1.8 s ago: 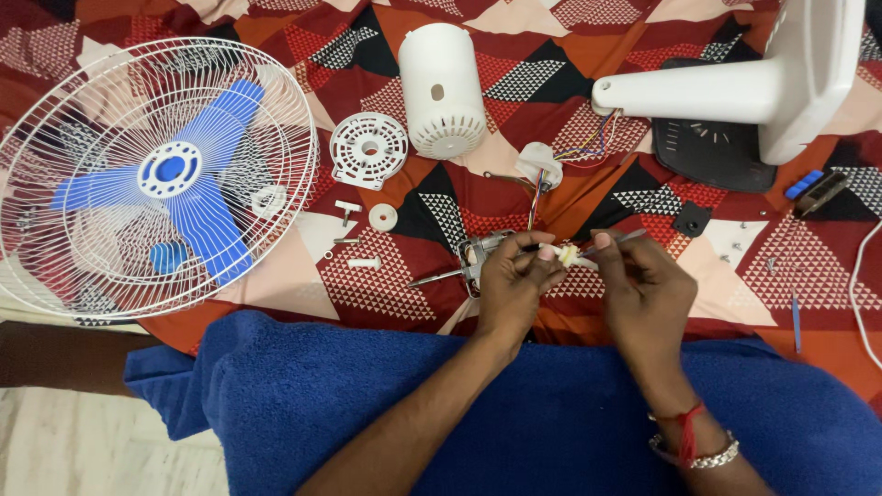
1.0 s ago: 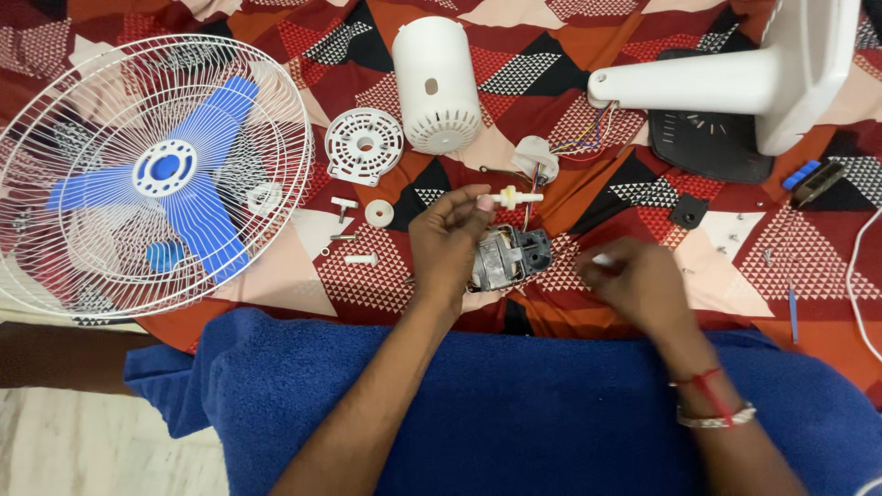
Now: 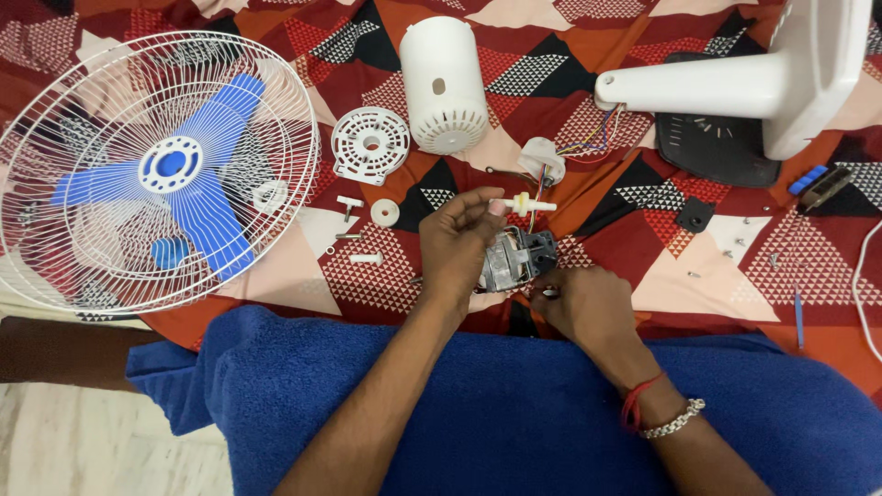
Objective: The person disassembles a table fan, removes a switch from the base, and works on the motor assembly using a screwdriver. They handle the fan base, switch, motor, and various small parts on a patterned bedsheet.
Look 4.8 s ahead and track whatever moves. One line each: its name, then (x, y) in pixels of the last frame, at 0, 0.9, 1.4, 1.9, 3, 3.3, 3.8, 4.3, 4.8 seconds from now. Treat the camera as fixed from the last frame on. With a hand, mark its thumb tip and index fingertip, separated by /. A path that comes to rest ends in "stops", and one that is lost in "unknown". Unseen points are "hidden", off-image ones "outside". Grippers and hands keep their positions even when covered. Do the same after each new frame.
white plastic gear shaft: (526, 205) (528, 211) (565, 220) (552, 211) (568, 239) (569, 238) (575, 238) (579, 239) (586, 241)
small cream plastic gear: (521, 204) (525, 211) (559, 220) (544, 216) (562, 236) (564, 235) (577, 240) (584, 241) (594, 244)
thin blue-grey screwdriver bit: (551, 292) (575, 282) hidden hidden (634, 289) (631, 288) (636, 298) (642, 307) hidden
left hand: (504, 206)/(504, 193) (504, 214)/(505, 197) (535, 223)/(535, 209) (520, 226)/(532, 227) (540, 228)/(545, 210) (542, 228)/(545, 212) (548, 234)/(555, 214) (570, 249)/(560, 197) (575, 253)/(555, 185)
right hand: (537, 298)/(540, 288) (549, 294)/(559, 285) (670, 253)/(660, 257) (603, 273)/(607, 266) (594, 254)/(611, 250) (592, 255)/(604, 247) (597, 249)/(612, 238) (607, 256)/(623, 249) (619, 255)/(629, 248)

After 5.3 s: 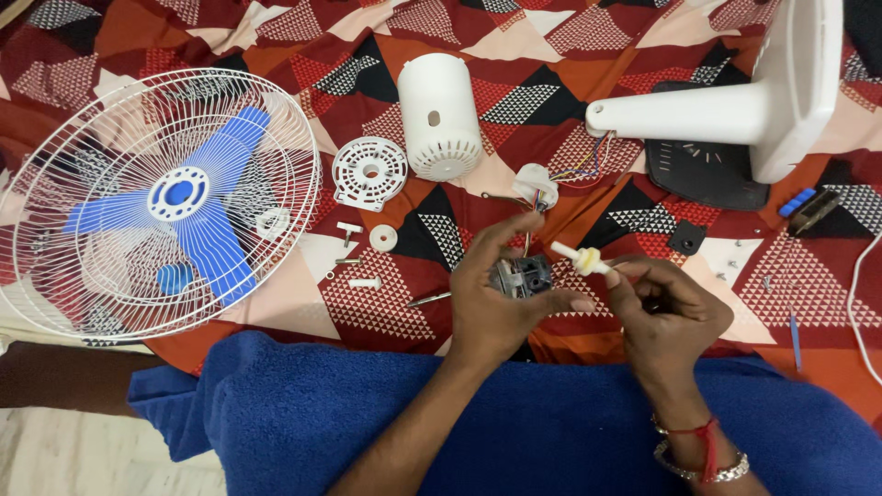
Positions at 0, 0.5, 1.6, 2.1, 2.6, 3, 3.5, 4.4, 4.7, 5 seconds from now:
white plastic gear shaft: (580, 258) (559, 280) (708, 214) (679, 217) (569, 272) (560, 267) stops
small cream plastic gear: (588, 260) (565, 280) hidden (613, 277) stops
left hand: (584, 303)/(533, 219) (581, 314)/(561, 216) (610, 287)/(638, 227) (587, 274)/(565, 220) (482, 229)/(503, 216) (543, 265)/(542, 242) (542, 266)/(543, 244) stops
right hand: (614, 267)/(622, 263) (594, 287)/(599, 278) (745, 230)/(739, 234) (713, 231)/(715, 228) (600, 281)/(610, 273) (591, 280)/(598, 270) (590, 290)/(604, 276) (576, 285)/(593, 275) (574, 283)/(590, 271) (578, 281)/(591, 268)

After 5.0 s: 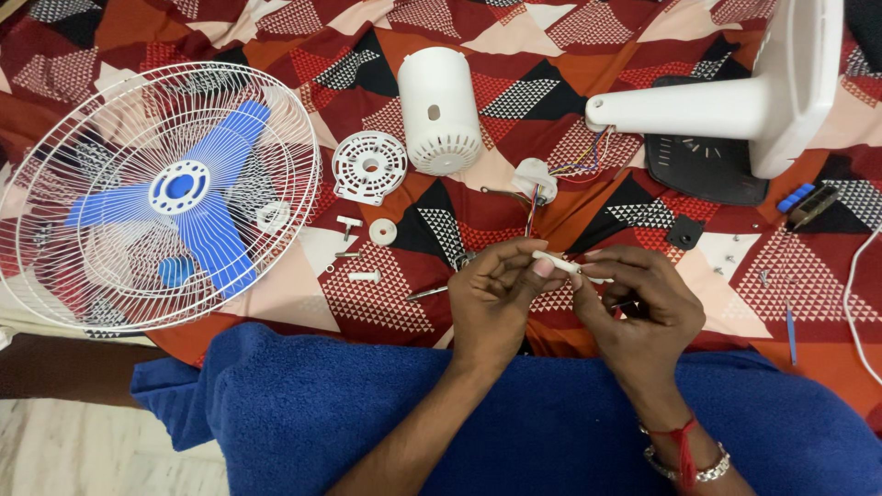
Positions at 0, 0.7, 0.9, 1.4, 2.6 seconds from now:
white plastic gear shaft: (560, 263) (556, 260) (545, 250) (528, 241) (534, 244)
thin blue-grey screwdriver bit: hidden hidden (703, 271) (674, 252) (544, 280)
left hand: (546, 261)/(546, 243) (536, 255)/(535, 237) (524, 246)/(522, 230) (508, 236)/(505, 221) (517, 242)/(510, 226)
right hand: (576, 276)/(589, 263) (712, 266)/(667, 268) (762, 232)/(709, 235) (720, 224)/(674, 215) (548, 273)/(536, 272)

